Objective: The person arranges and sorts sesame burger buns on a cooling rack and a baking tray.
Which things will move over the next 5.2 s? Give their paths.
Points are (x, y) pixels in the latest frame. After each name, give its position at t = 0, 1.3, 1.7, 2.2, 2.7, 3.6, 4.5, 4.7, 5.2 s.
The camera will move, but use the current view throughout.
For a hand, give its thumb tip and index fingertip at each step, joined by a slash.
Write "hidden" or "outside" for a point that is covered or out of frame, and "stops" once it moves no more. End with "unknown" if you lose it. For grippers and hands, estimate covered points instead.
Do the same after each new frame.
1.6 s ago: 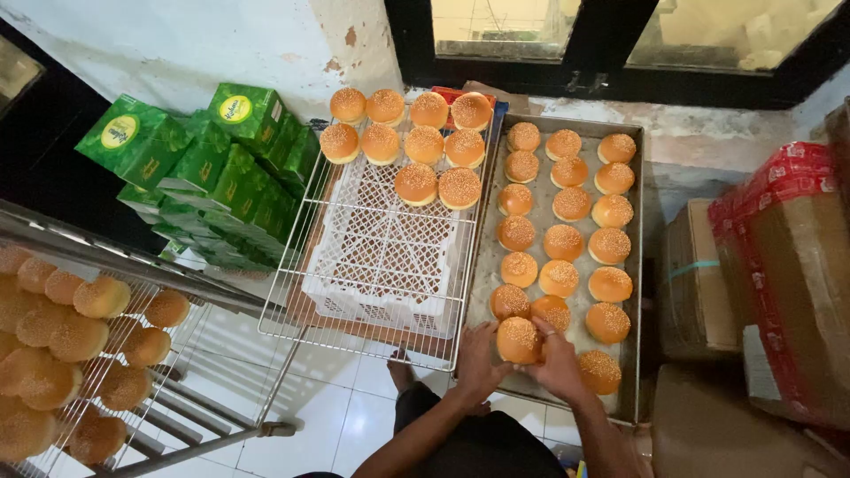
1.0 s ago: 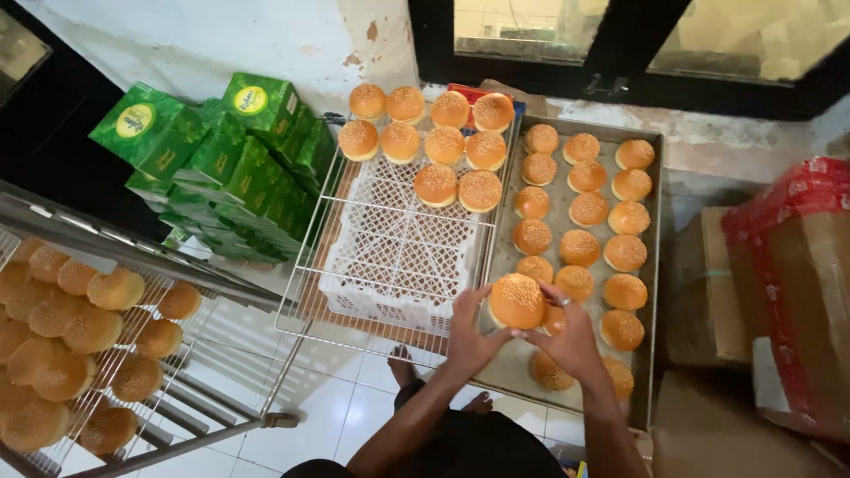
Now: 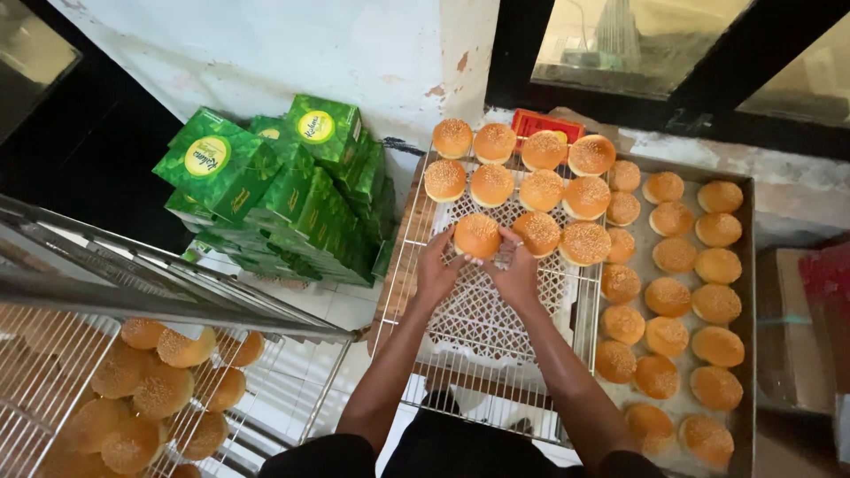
sesame burger bun: (647, 428) (647, 428) (647, 428) (647, 428) (647, 428) (652, 441) (670, 410) (635, 391) (520, 315)
left hand: (469, 257)/(452, 226) (479, 249)/(461, 223) (502, 276)/(478, 239) (634, 402)/(612, 353) outside/(698, 447) (650, 470)/(653, 426) (690, 460)/(666, 405) (652, 439)/(622, 382) (525, 344)/(496, 306)
right hand: (476, 260)/(500, 229) (483, 254)/(504, 234) (529, 279)/(533, 272) (678, 387)/(694, 375) (702, 444)/(715, 428) (673, 454)/(687, 442) (694, 467)/(726, 415) (658, 444)/(688, 396) (527, 349)/(555, 309)

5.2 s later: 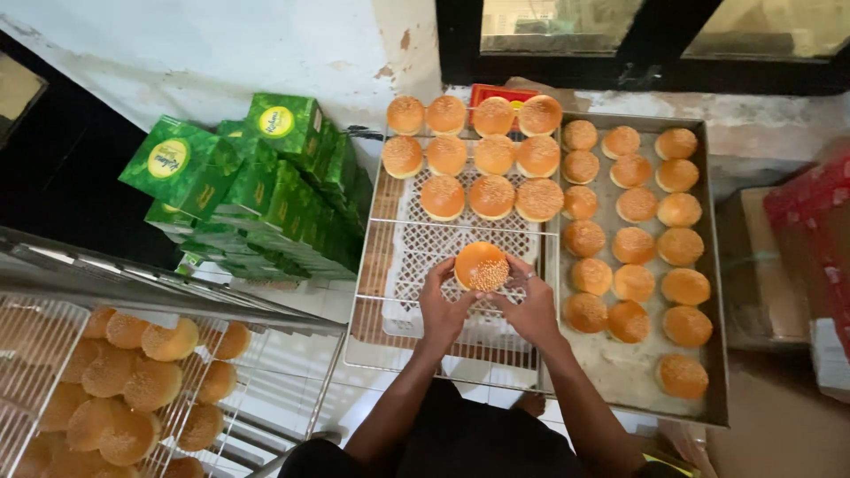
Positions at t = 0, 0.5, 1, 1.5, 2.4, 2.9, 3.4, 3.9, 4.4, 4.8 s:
sesame burger bun: (481, 268) (401, 225) (392, 201) stops
sesame burger bun: (628, 321) (628, 321) (628, 321) (628, 321) (628, 321) (628, 321) (628, 321) (631, 332) (635, 333) (654, 334)
left hand: (482, 291)/(451, 260) (400, 245)/(368, 220) (389, 218)/(364, 192) (390, 213)/(367, 186) (420, 237)/(418, 236) (553, 306)/(543, 271) (661, 363)/(647, 331) (624, 365)/(609, 337) (633, 367)/(620, 337) (649, 366)/(641, 330)
right hand: (484, 294)/(506, 255) (393, 243)/(412, 212) (379, 215)/(403, 191) (384, 216)/(405, 191) (470, 238)/(469, 224) (583, 294)/(592, 274) (671, 343)/(678, 326) (655, 358)/(669, 325) (655, 356)/(663, 326) (674, 367)/(694, 331)

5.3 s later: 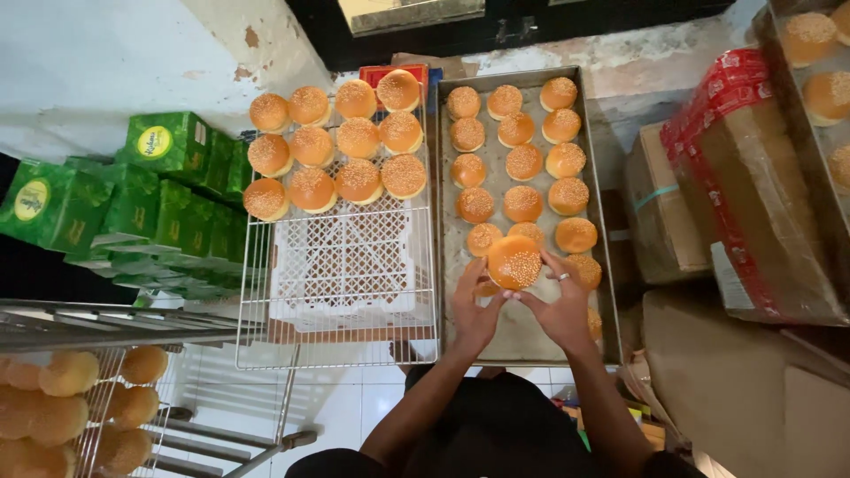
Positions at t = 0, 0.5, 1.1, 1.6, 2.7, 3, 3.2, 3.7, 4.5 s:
sesame burger bun: (514, 262) (430, 240) (409, 217) stops
sesame burger bun: (592, 323) (592, 323) (592, 323) (592, 323) (592, 323) (592, 323) (583, 320) (580, 321) (574, 282)
left hand: (509, 293)/(484, 258) (420, 265)/(392, 238) (394, 237)/(375, 213) (393, 235)/(375, 211) (479, 275)/(483, 274) (544, 309)/(546, 296) (559, 325)/(562, 304) (564, 338)/(567, 305) (568, 311)/(556, 270)
right hand: (515, 293)/(543, 249) (424, 267)/(444, 223) (387, 238)/(412, 202) (388, 238)/(413, 200) (563, 278)/(563, 270) (603, 319)/(609, 309) (605, 322)/(618, 316) (592, 321)/(610, 313) (575, 312)/(607, 274)

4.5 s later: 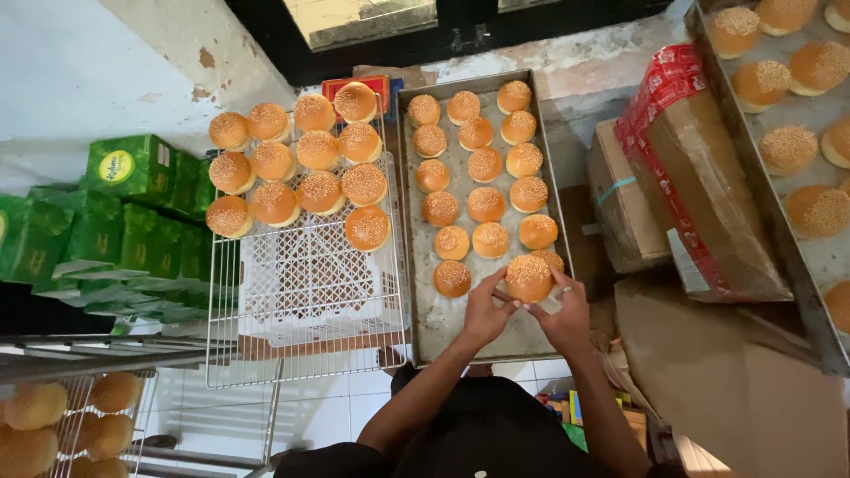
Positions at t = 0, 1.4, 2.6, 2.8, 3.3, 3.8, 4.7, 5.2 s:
sesame burger bun: (529, 278) (313, 252) (314, 231) stops
sesame burger bun: (452, 278) (452, 278) (452, 278) (452, 278) (452, 278) (452, 278) (446, 277) (459, 260)
left hand: (519, 306)/(506, 268) (292, 279)/(262, 255) (295, 260)/(270, 239) (291, 263)/(267, 254) (378, 312)/(355, 286) (440, 299)/(431, 281) (438, 289)/(432, 265) (455, 286)/(426, 256)
right hand: (526, 307)/(553, 267) (292, 277)/(304, 236) (304, 260)/(312, 240) (317, 261)/(326, 239) (391, 287)/(414, 256) (442, 301)/(464, 265) (451, 300)/(453, 261) (461, 286)/(473, 242)

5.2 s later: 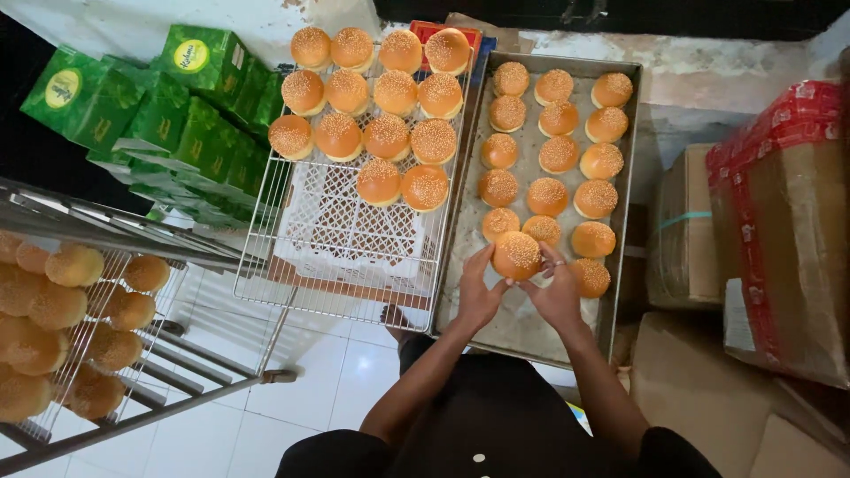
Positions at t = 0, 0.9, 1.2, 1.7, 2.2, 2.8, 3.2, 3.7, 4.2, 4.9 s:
sesame burger bun: (517, 255) (389, 223) (338, 202) (322, 183) (335, 183) stops
left hand: (511, 283)/(490, 244) (377, 252)/(344, 214) (319, 225)/(290, 189) (288, 196)/(278, 164) (303, 197)/(285, 163) (293, 189)/(273, 161) (307, 202)/(295, 176) (416, 270)/(404, 222) (528, 294)/(521, 248) (576, 301)/(577, 255)
right hand: (515, 284)/(542, 243) (375, 251)/(394, 204) (320, 226)/(339, 183) (296, 199)/(317, 167) (310, 198)/(318, 179) (303, 192)/(312, 176) (363, 210)/(368, 193) (451, 257)/(473, 237) (542, 282)/(571, 267) (579, 298)/(621, 269)

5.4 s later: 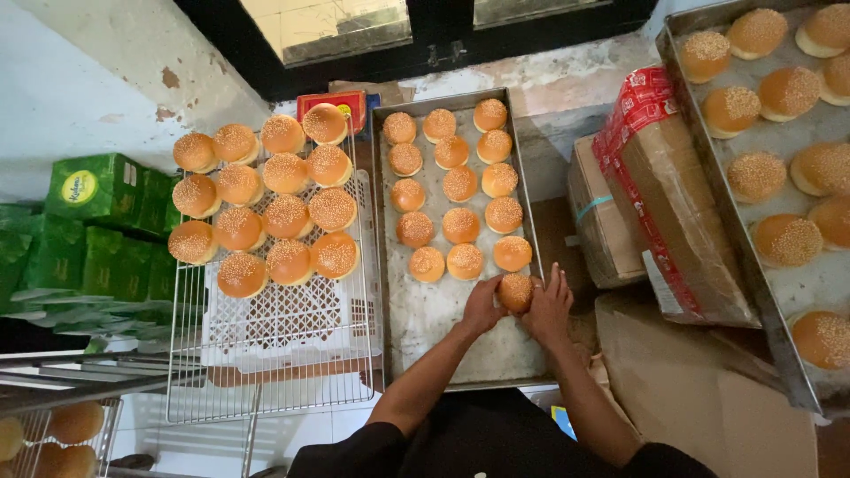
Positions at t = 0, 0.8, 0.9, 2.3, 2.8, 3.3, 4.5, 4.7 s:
sesame burger bun: (515, 292) (472, 288) (458, 285) (168, 297) (162, 285) (161, 281) (162, 289) (162, 289)
left hand: (511, 312)/(502, 276) (467, 317)/(440, 273) (452, 315)/(423, 272) (143, 326)/(114, 303) (143, 310)/(117, 286) (155, 306)/(126, 282) (257, 336)/(242, 311) (323, 340)/(309, 311)
right hand: (517, 313)/(535, 275) (462, 318)/(484, 265) (445, 315)/(469, 264) (138, 324)/(151, 278) (141, 311)/(152, 273) (137, 308)/(146, 273) (281, 306)/(275, 292) (343, 303)/(343, 288)

